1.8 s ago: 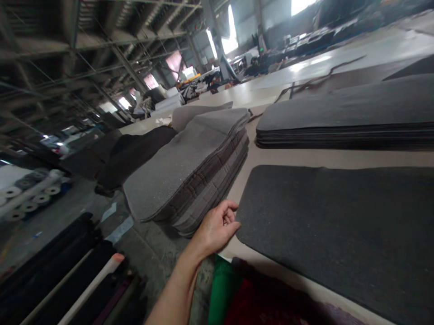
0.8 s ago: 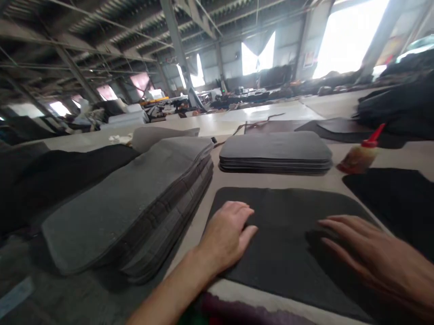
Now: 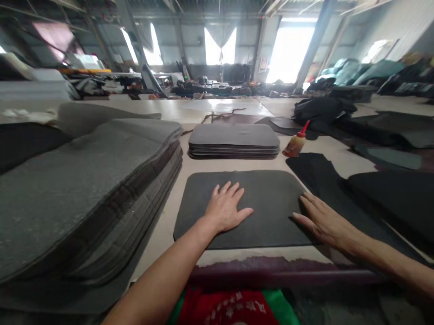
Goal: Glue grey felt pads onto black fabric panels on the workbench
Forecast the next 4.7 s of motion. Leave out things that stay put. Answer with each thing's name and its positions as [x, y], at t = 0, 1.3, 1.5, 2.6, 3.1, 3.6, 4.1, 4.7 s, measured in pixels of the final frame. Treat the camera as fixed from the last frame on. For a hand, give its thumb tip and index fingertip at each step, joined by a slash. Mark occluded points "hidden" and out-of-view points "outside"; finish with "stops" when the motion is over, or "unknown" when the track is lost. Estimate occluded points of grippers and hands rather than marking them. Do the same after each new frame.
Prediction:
grey felt pad with black backing: [244, 208] [244, 208] [244, 208] [244, 208] [247, 193] [251, 171] [258, 76] [239, 129]
left hand: [253, 211]/[244, 191] [243, 206]/[241, 194] [241, 210]/[237, 198] [222, 267]/[221, 221] unknown
right hand: [294, 217]/[297, 201] [328, 181]/[324, 176] [349, 218]/[335, 206] [319, 296]/[297, 235] unknown

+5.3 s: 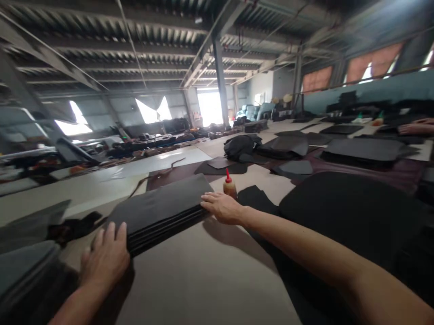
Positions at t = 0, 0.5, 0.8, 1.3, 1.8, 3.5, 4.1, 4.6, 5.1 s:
black rounded fabric panel: [342, 208] [342, 208] [342, 208] [342, 208] [342, 208] hidden outside outside [185, 323]
left hand: [121, 241]/[125, 227] [233, 302]/[241, 279] [234, 305]/[240, 282] [237, 308]/[241, 285] [237, 308]/[240, 283] [239, 311]/[244, 288] outside outside outside
right hand: [214, 210]/[202, 207] [344, 220]/[340, 215] [338, 250]/[331, 229] [346, 249]/[338, 233] [346, 246]/[336, 234] unknown

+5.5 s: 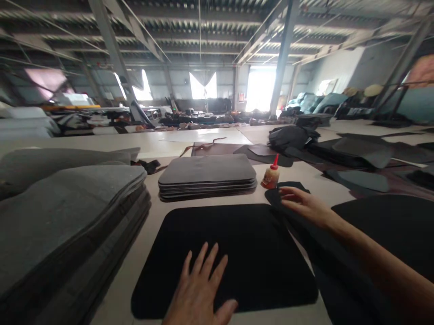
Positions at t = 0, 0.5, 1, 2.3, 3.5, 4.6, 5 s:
glue bottle with red nozzle: [271, 177] [263, 185] [250, 198] [183, 263] [160, 277] [198, 201] [246, 196]
left hand: [227, 303]/[228, 258] [217, 278]/[226, 257] [241, 310]/[229, 258] [239, 309]/[229, 252] [240, 310]/[229, 260] [237, 309]/[227, 259] [239, 304]/[226, 256]

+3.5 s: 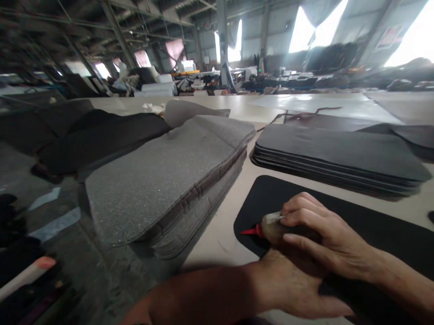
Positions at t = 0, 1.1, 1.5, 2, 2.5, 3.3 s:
glue bottle with red nozzle: [281, 228] [315, 176] [422, 202] outside outside hidden
left hand: [363, 320]/[344, 259] [367, 320]/[338, 255] [360, 313]/[333, 250] [305, 249]/[299, 228] [314, 254]/[294, 216] [318, 258]/[296, 214]
right hand: [288, 238]/[284, 232] [306, 174]/[307, 170] [404, 199]/[402, 192] outside outside unknown

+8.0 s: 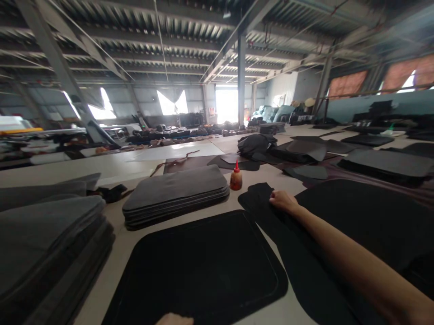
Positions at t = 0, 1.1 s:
right hand: [267, 200]/[272, 200] [274, 223]/[274, 226]

